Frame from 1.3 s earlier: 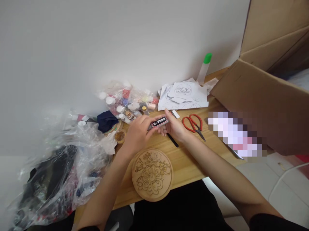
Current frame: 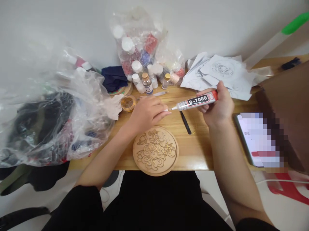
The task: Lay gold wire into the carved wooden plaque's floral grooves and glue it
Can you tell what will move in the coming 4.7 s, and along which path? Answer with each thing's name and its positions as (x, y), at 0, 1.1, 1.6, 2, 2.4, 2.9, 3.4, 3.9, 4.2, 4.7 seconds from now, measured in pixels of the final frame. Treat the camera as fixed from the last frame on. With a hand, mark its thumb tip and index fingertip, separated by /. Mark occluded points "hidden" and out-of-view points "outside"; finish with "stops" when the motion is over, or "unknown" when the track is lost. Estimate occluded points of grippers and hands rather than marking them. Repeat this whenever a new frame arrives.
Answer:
B-7000 glue tube: (197, 101) (212, 95) (199, 93) (219, 149) outside outside outside outside outside outside
small white glue cap: (167, 110) (156, 106) (155, 107) stops
left hand: (170, 112)/(165, 113) (157, 108)/(156, 105) (171, 101)/(170, 94) (166, 154)/(167, 155) outside outside outside/(160, 224) (167, 206)/(172, 209) (168, 198)/(169, 191) (163, 206)/(169, 194)
right hand: (222, 74)/(200, 95) (229, 82)/(217, 90) (221, 73)/(202, 89) outside/(231, 140) unknown

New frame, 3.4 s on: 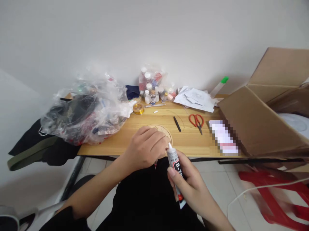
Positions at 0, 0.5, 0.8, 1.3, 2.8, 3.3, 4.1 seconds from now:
B-7000 glue tube: (176, 172) (184, 162) (182, 160) (183, 164) (184, 167) (179, 160) (179, 163)
left hand: (167, 144)/(166, 144) (170, 136)/(172, 141) (170, 137)/(169, 140) (167, 138)/(169, 140) (170, 141)/(171, 141) (168, 137)/(170, 141) (168, 141)/(169, 143)
right hand: (168, 169)/(164, 152) (183, 156)/(166, 153) (180, 154)/(166, 152) (180, 157)/(165, 154) (182, 155)/(163, 162) (176, 156)/(169, 152) (178, 155)/(168, 150)

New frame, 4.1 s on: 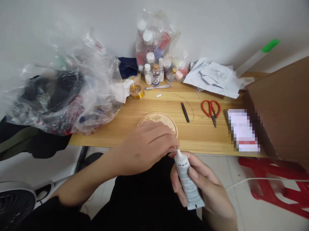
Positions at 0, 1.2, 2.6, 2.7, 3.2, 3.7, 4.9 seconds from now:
B-7000 glue tube: (187, 180) (175, 109) (164, 109) (164, 110) (164, 108) (166, 108) (171, 110)
left hand: (173, 147)/(175, 148) (159, 84)/(162, 89) (153, 94)/(157, 98) (153, 94)/(157, 97) (155, 95)/(157, 97) (154, 94)/(158, 95) (152, 97)/(157, 97)
right hand: (187, 168)/(172, 157) (171, 95)/(165, 104) (158, 112)/(159, 104) (158, 112)/(159, 104) (158, 111)/(159, 102) (160, 110)/(159, 103) (167, 102)/(157, 108)

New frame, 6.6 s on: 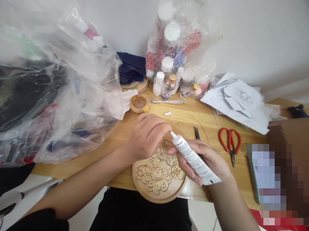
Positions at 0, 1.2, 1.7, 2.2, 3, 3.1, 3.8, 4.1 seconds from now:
B-7000 glue tube: (194, 160) (193, 160) (193, 158) (211, 161) hidden hidden outside (201, 200)
left hand: (165, 132)/(171, 132) (163, 133)/(167, 134) (164, 127)/(168, 133) (156, 114)/(153, 119) outside (29, 230)/outside (66, 213)/(68, 212) (149, 203)/(153, 178)
right hand: (187, 144)/(169, 151) (190, 158)/(175, 151) (189, 161)/(178, 148) (213, 161)/(193, 142) unknown

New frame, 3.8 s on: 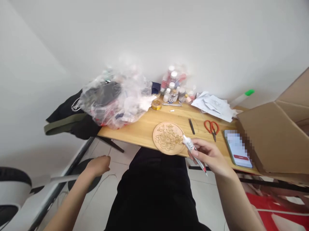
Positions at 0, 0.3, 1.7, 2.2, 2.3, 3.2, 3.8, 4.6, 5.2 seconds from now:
B-7000 glue tube: (194, 153) (188, 125) (183, 119) (183, 119) (182, 118) (186, 115) (199, 114) (207, 111) (198, 114)
left hand: (106, 168)/(107, 168) (170, 118)/(170, 116) (167, 106)/(170, 106) (172, 110)/(175, 110) (171, 109)/(174, 109) (176, 115)/(175, 115) (174, 121)/(171, 122) (180, 114)/(176, 118) (177, 112)/(178, 113)
right hand: (190, 151)/(186, 145) (184, 125)/(181, 121) (179, 119)/(178, 116) (179, 119)/(178, 116) (180, 119)/(179, 114) (192, 109)/(190, 111) (202, 106)/(199, 108) (217, 102)/(207, 108) (204, 106)/(200, 111)

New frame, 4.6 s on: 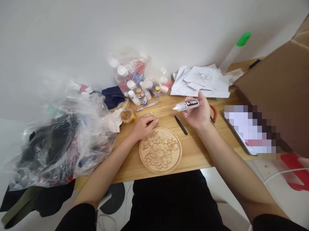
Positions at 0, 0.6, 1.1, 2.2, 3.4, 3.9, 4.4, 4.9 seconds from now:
B-7000 glue tube: (189, 105) (179, 114) (174, 118) (176, 114) (170, 124) stops
left hand: (157, 121)/(156, 126) (154, 119)/(157, 119) (160, 127)/(158, 129) stops
right hand: (198, 86)/(187, 102) (182, 100)/(179, 109) (173, 104)/(174, 114) (177, 103)/(174, 111) (168, 117)/(168, 122) stops

